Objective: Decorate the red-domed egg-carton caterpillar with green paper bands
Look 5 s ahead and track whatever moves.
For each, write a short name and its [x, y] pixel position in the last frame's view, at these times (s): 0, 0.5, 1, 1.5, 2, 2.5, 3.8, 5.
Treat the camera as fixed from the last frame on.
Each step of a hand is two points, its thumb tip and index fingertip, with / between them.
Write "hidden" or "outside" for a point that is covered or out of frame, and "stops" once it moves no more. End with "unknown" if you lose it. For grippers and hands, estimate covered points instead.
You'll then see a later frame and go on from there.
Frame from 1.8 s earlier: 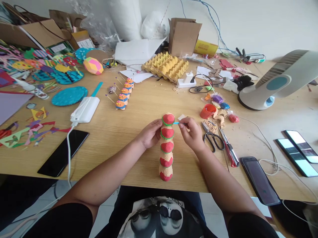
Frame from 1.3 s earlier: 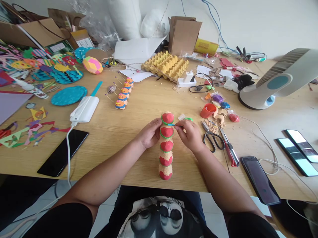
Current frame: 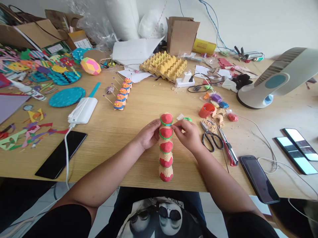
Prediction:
small blue sculpting tool: [170, 126] [170, 126] [170, 126] [170, 126] [171, 125] [172, 124] [186, 122] [185, 126]
right hand: [172, 126]/[174, 129] [171, 126]/[175, 129] [170, 127]/[176, 130] [172, 126]/[176, 130] [173, 127]/[174, 129] [174, 127]/[174, 128] [177, 120]/[178, 125] [174, 127]/[172, 126]

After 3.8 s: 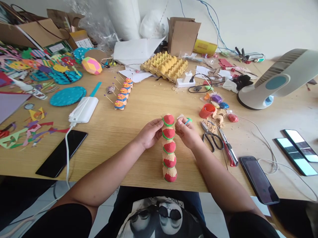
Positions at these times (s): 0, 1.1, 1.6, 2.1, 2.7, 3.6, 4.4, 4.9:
red-domed egg-carton caterpillar: [169, 147] [167, 151] [165, 152] [164, 153] [166, 151] [166, 149] [166, 147] [166, 147]
small blue sculpting tool: [187, 122] [186, 126] [185, 127] [185, 127] [185, 125] hidden hidden [171, 126]
left hand: [164, 120]/[165, 124] [163, 122]/[167, 125] [162, 121]/[169, 125] [162, 120]/[170, 124] [163, 120]/[169, 123] [167, 126]/[168, 124] [162, 122]/[165, 123] [164, 122]/[166, 123]
right hand: [178, 120]/[179, 125] [174, 127]/[173, 126] [173, 128]/[172, 127] [176, 125]/[176, 130] [176, 123]/[178, 129] [171, 128]/[173, 128] [179, 124]/[179, 122] [171, 128]/[176, 129]

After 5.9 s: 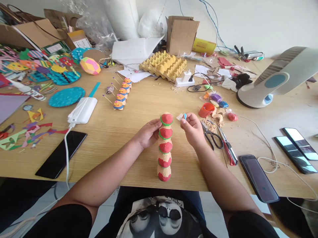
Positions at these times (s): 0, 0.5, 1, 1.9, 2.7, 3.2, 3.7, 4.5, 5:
red-domed egg-carton caterpillar: [165, 147] [166, 148] [164, 149] [167, 151] [167, 150] [166, 151] [164, 151] [164, 154] [164, 154]
small blue sculpting tool: [185, 116] [177, 125] [177, 126] [178, 127] [177, 128] [176, 128] [177, 128] [182, 121] [182, 121]
right hand: [179, 120]/[182, 122] [170, 126]/[172, 125] [169, 128]/[171, 128] [170, 128]/[171, 129] [171, 128]/[171, 128] [170, 128]/[170, 128] [169, 130]/[171, 130] [176, 123]/[178, 129] [175, 123]/[178, 129]

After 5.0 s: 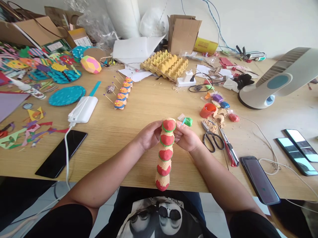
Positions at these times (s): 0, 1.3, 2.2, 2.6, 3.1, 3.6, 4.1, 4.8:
red-domed egg-carton caterpillar: [165, 155] [165, 148] [166, 147] [167, 147] [168, 148] [166, 146] stops
small blue sculpting tool: [183, 122] [179, 126] [171, 125] [170, 126] [170, 126] [181, 120] [180, 124] [181, 124]
left hand: [164, 120]/[171, 123] [163, 121]/[168, 123] [163, 119]/[165, 124] [163, 120]/[165, 124] [165, 121]/[165, 125] [162, 119]/[165, 123] [168, 124]/[168, 123] [166, 123]/[168, 121]
right hand: [177, 123]/[180, 129] [172, 126]/[174, 127] [171, 127]/[176, 129] [171, 127]/[177, 130] [171, 126]/[177, 131] [177, 122]/[180, 124] [172, 126]/[174, 126] [173, 126]/[174, 126]

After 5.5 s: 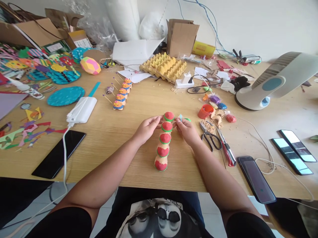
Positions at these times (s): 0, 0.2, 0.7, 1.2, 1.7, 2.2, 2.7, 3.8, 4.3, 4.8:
red-domed egg-carton caterpillar: [164, 140] [164, 137] [163, 135] [165, 124] stops
small blue sculpting tool: [181, 118] [179, 120] [179, 121] [184, 118] [183, 121] [201, 118] [179, 123] [180, 134] [193, 152] [194, 176]
small bag of green clay: [186, 120] [186, 120] [186, 120] [186, 120] [186, 120] [186, 120] [182, 123] [173, 132] [177, 146] [174, 165]
left hand: [160, 116]/[166, 117] [158, 115]/[164, 117] [155, 114]/[156, 119] [152, 112]/[156, 113] [152, 115]/[156, 115] [151, 115]/[155, 115] [149, 115]/[151, 113] [169, 130]/[168, 129] [175, 144]/[175, 145] [170, 166]/[171, 166]
right hand: [176, 117]/[174, 125] [175, 118]/[171, 124] [173, 120]/[175, 129] [179, 117]/[178, 125] [180, 118]/[181, 128] [198, 116]/[193, 126] [183, 129]/[180, 119] [172, 130]/[171, 134] [180, 147]/[179, 150] [177, 168]/[178, 171]

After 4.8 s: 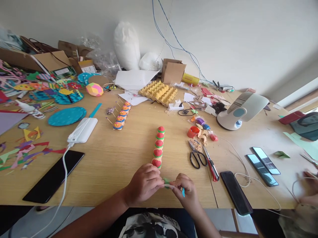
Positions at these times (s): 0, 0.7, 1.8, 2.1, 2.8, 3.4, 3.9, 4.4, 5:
small blue sculpting tool: [183, 192] [179, 194] hidden hidden hidden [228, 140] [195, 151] [200, 137] [205, 126]
small bag of green clay: [166, 182] [163, 191] [219, 142] [215, 127] [212, 128] [210, 129] [210, 129] [210, 129] hidden
small bag of yellow clay: hidden hidden hidden hidden [202, 126] [211, 138] [181, 151] [214, 135] hidden
left hand: [163, 183]/[164, 183] [160, 190]/[158, 192] [141, 135]/[143, 140] [143, 136]/[145, 141] stops
right hand: [169, 185]/[170, 188] [166, 190]/[169, 196] [225, 141]/[225, 143] [216, 131]/[215, 131] [206, 125]/[205, 125] [220, 137]/[219, 141] [189, 148]/[189, 151] [223, 136]/[222, 137] [203, 129]/[202, 130]

